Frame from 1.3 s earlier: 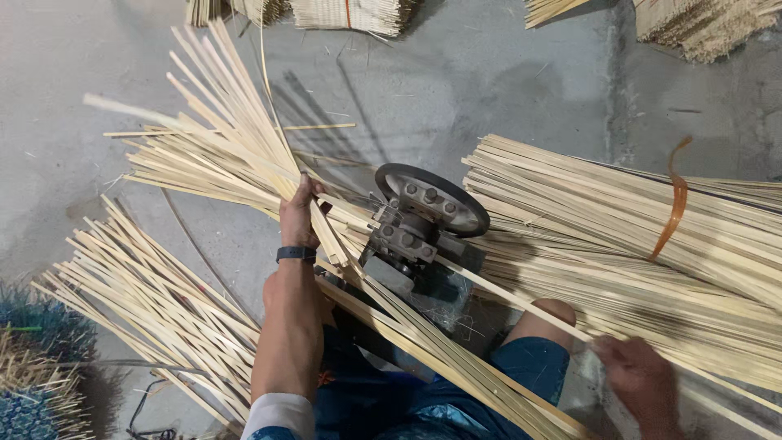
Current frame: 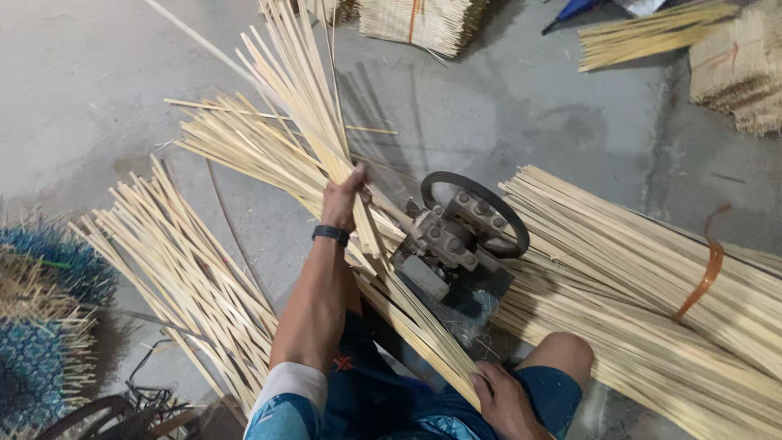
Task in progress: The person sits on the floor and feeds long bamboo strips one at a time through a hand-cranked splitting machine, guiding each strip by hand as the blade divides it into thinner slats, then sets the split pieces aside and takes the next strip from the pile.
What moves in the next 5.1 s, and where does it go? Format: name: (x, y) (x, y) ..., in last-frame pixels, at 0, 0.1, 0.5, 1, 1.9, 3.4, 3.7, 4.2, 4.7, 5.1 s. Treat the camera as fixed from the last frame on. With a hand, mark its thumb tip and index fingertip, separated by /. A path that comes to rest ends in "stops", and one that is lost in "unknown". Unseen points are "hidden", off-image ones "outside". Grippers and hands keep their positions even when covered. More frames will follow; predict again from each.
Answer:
thick bunch of split bamboo slats: (315, 116) (287, 116) (145, 221) (187, 271) (204, 260) stops
small bunch of split bamboo slats: hidden hidden hidden hidden (523, 318) (314, 133) (342, 134) (352, 130) (343, 130) (319, 125)
long bamboo strip: (263, 88) (236, 88) hidden hidden hidden hidden hidden hidden hidden hidden
long bamboo strip: hidden hidden hidden hidden hidden (580, 374) (527, 326) (376, 190) (265, 119) (293, 126)
long bamboo strip: hidden hidden hidden hidden hidden hidden hidden hidden (518, 369) (523, 392)
left hand: (362, 166)/(362, 176) (331, 159)/(337, 166) (224, 238)/(231, 245) (259, 260)/(206, 271) (394, 192)/(389, 186) (337, 173)/(353, 169) (376, 181)/(377, 184) (376, 181)/(385, 184) (370, 178)/(378, 181) (342, 173)/(361, 173)
right hand: (473, 375)/(476, 361) (474, 373)/(476, 361) (479, 357)/(482, 346) (495, 360)/(495, 347) (558, 361)/(569, 347) (618, 409)/(625, 411) (555, 360)/(554, 346) (509, 370)/(510, 361) (531, 385)/(529, 373) (521, 397)/(523, 381)

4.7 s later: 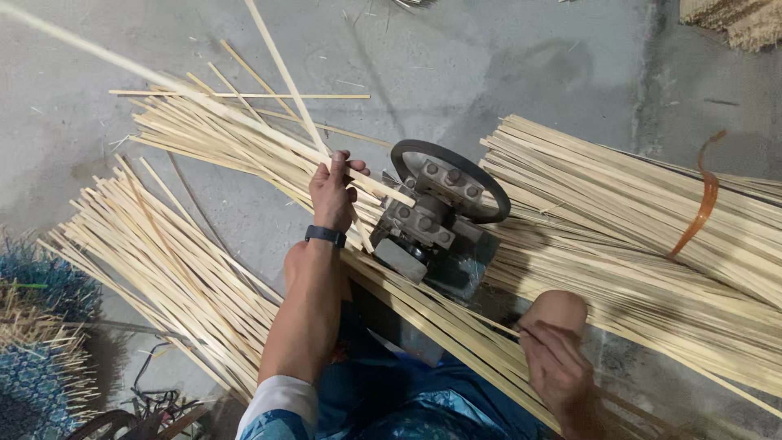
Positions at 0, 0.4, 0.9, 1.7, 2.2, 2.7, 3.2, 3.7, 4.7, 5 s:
small bunch of split bamboo slats: (299, 104) (271, 102) (293, 102) (322, 96) (306, 97) (268, 108) (304, 100) (291, 97) (305, 102) (289, 100)
long bamboo strip: (208, 104) (241, 108) hidden hidden hidden hidden hidden hidden hidden hidden
long bamboo strip: (513, 332) (521, 352) (587, 321) (369, 173) (254, 100) hidden hidden hidden hidden hidden
long bamboo strip: hidden hidden hidden hidden (538, 336) (552, 302) (382, 196) (227, 95) hidden hidden
long bamboo strip: hidden hidden hidden hidden hidden (527, 332) (520, 334) (599, 326) (343, 162) (237, 96)
long bamboo strip: hidden hidden hidden hidden hidden hidden hidden hidden (516, 338) (585, 337)
left hand: (338, 154)/(348, 156) (306, 153)/(328, 150) (318, 151)/(341, 159) (354, 149)/(361, 155) (341, 147)/(349, 151) (319, 150)/(325, 160) (342, 149)/(352, 157) (334, 150)/(344, 154) (346, 151)/(349, 154) (336, 149)/(340, 152)
right hand: (528, 346)/(525, 335) (520, 357)/(520, 342) (632, 361)/(641, 353) (491, 336)/(496, 322) (583, 352)/(575, 342) (583, 328)/(578, 310) (504, 329)/(505, 325) (638, 357)/(646, 351) (517, 342)/(516, 338) (627, 365)/(629, 358)

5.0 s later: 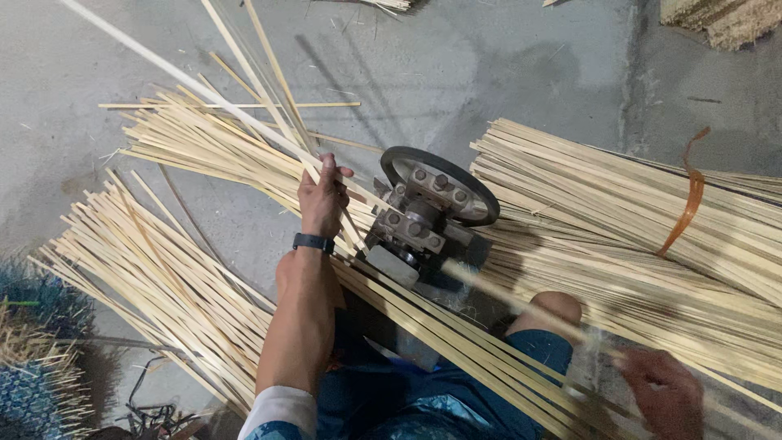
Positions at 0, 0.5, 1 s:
small bunch of split bamboo slats: (279, 110) (234, 112) (281, 104)
long bamboo strip: (580, 336) (518, 289) (334, 179)
left hand: (327, 157)/(331, 159) (298, 156)/(300, 163) (330, 158)/(334, 167)
right hand: (623, 362)/(624, 355) (515, 321)/(521, 303) (513, 341)/(509, 331)

